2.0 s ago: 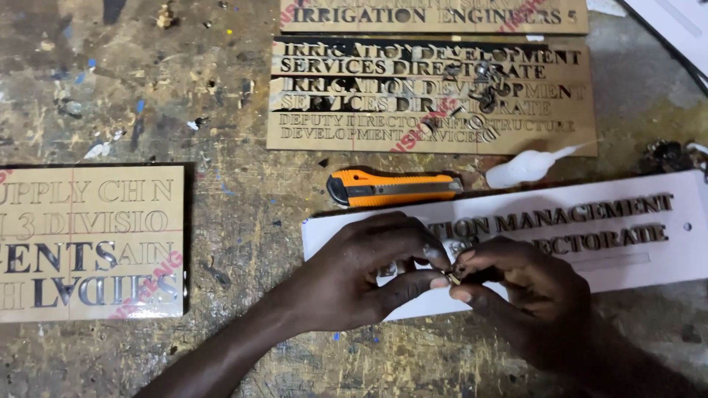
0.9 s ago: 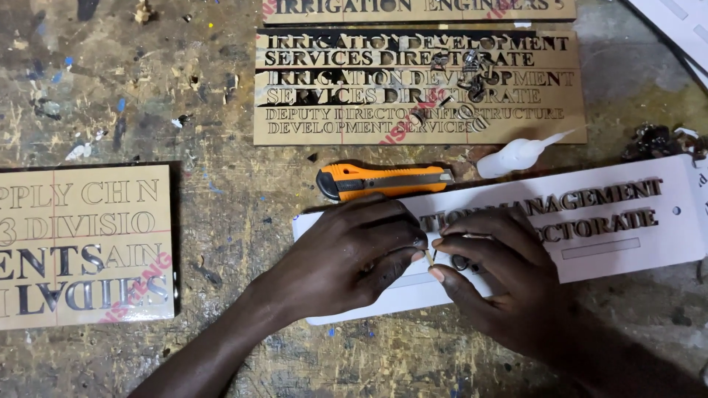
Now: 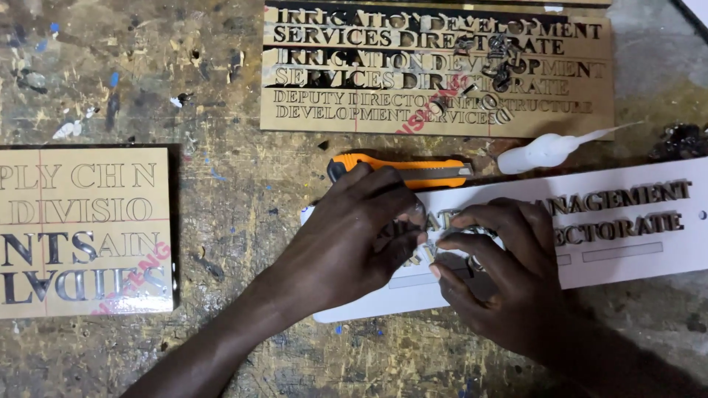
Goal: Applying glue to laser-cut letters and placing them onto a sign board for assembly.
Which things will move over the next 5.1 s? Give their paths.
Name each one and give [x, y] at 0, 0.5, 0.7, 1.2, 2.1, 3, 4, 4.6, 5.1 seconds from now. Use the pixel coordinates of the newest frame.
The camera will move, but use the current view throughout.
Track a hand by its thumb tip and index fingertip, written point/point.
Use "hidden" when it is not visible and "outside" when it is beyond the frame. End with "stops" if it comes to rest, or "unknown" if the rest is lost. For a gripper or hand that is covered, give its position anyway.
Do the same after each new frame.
right hand: [438, 255]/[444, 246] [436, 258]/[442, 246] [435, 257]/[441, 246] [436, 256]/[440, 245] [434, 256]/[440, 243] [436, 256]/[440, 242] [447, 275]/[440, 268] [441, 269]/[435, 262] [437, 271]/[436, 262]

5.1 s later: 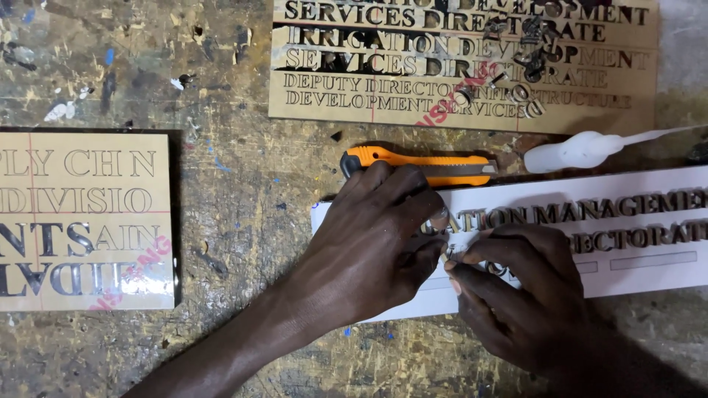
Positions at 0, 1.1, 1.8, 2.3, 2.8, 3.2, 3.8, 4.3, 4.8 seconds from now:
white glue bottle with thin nozzle: [573, 153] [573, 153] [573, 153] [569, 161] [591, 164] [617, 174] [614, 184] [608, 185] [606, 184]
left hand: [433, 247]/[438, 226] [429, 259]/[434, 241] [445, 255]/[448, 235] [448, 259]/[476, 237] [470, 242]/[483, 234] [489, 281]/[505, 249] [505, 264]/[510, 248] [498, 281]/[501, 255] [502, 279]/[511, 249]
right hand: [456, 275]/[455, 266] [460, 279]/[454, 269] [669, 194]/outside [572, 183]/[590, 141] [589, 176]/[615, 132] [606, 185]/[652, 130] [607, 193]/[645, 149] [601, 193]/[630, 157] [592, 198]/[645, 140]

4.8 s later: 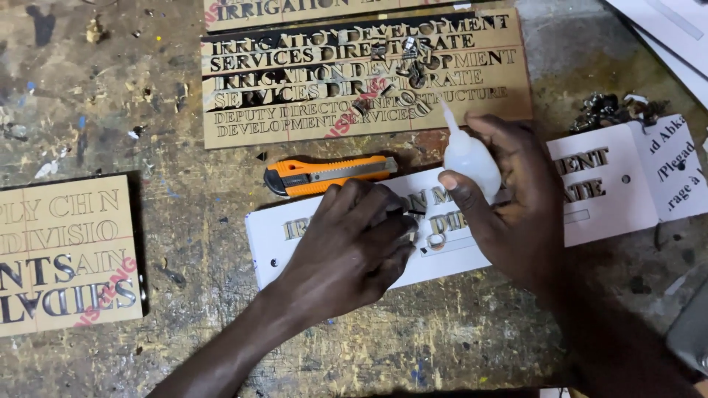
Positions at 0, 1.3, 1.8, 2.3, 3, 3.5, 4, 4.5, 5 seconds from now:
white glue bottle with thin nozzle: [470, 163] [505, 155] [475, 182] [472, 185] [469, 188] [466, 190] [494, 165] [458, 148] [441, 141]
laser-cut letter I: hidden [356, 222] [351, 213] [343, 202] [341, 194] [343, 195] [344, 198] [358, 221] [368, 236]
left hand: [408, 256]/[409, 228] [358, 238]/[355, 211] [353, 234]/[353, 206] [342, 219]/[344, 190] [341, 210]/[339, 188] [341, 210]/[342, 185] [342, 215]/[341, 186] [358, 237]/[355, 212] [366, 253]/[362, 230]
right hand: [449, 174]/[475, 122] [522, 150]/[495, 143] [466, 180]/[466, 178] [461, 183]/[464, 178] [459, 185]/[462, 180] [457, 192]/[458, 184] [494, 166]/[486, 160] [457, 167]/[460, 128] [543, 133]/[572, 121]

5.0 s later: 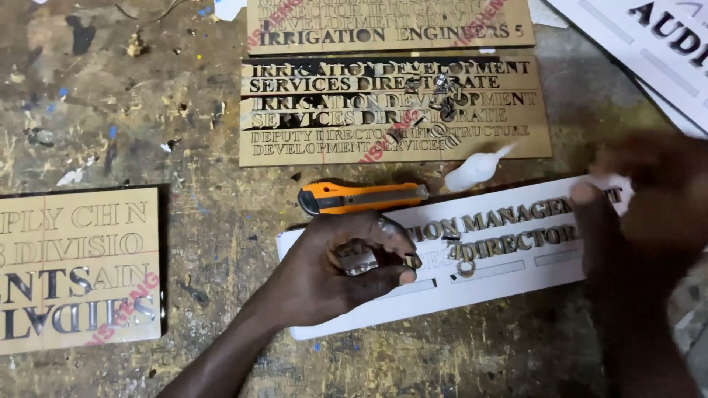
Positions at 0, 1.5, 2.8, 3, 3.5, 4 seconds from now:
left hand: [408, 277]/[405, 254] [380, 245]/[379, 237] [386, 258]/[394, 244] [388, 260]/[389, 243] [381, 254]/[389, 243] [393, 261]/[391, 241]
right hand: [582, 173]/[606, 163] [425, 270]/[424, 251] [411, 275]/[404, 253] [412, 275]/[405, 253] [411, 277]/[407, 253] [412, 274]/[409, 258]

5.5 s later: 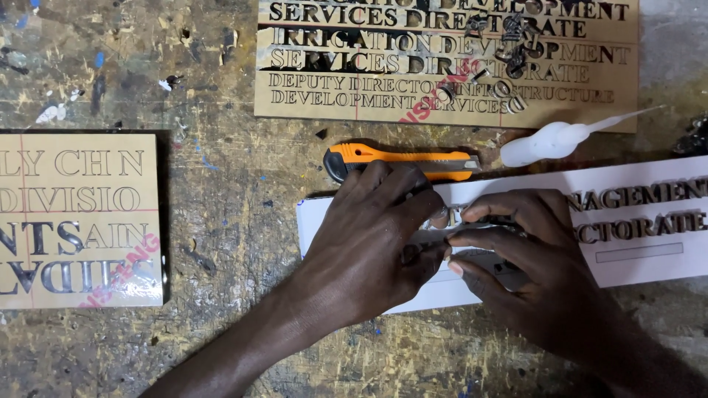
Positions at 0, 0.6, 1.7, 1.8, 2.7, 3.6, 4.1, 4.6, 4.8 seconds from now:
left hand: [438, 252]/[432, 222] [436, 252]/[435, 222] [435, 255]/[432, 225] [440, 251]/[431, 225] [426, 239]/[433, 224] [441, 239]/[431, 225] [440, 241]/[437, 219] stops
right hand: [457, 262]/[454, 238] [455, 260]/[454, 240] [462, 278]/[452, 263] [460, 276]/[452, 263] [467, 274]/[453, 265] [464, 273]/[454, 266] [473, 274]/[454, 256] stops

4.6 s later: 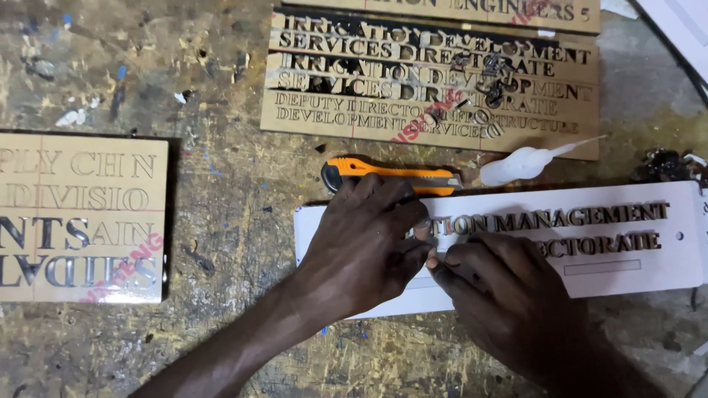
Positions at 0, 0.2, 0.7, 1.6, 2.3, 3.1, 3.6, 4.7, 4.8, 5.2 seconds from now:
white glue bottle with thin nozzle: [517, 166] [517, 166] [517, 166] [517, 166] [514, 170] [568, 181] [566, 177] [573, 201] stops
laser-cut letter C: hidden hidden hidden hidden [496, 270] hidden hidden [430, 181] [431, 181] [437, 198]
left hand: [427, 251]/[424, 230] [422, 251]/[420, 229] [421, 250]/[419, 230] [425, 252]/[421, 230] [423, 253]/[426, 230] [530, 290]/[478, 274] [475, 289]/[478, 255] [430, 193]/[423, 184] [434, 193]/[419, 187] [436, 211]/[426, 197]
right hand: [456, 273]/[438, 264] [456, 278]/[436, 264] [457, 277]/[434, 268] [468, 276]/[451, 275] [507, 192]/[516, 156] [563, 195]/[584, 162] [580, 188]/[584, 128] [577, 200]/[561, 199] [574, 198]/[562, 208] [572, 196]/[571, 207]

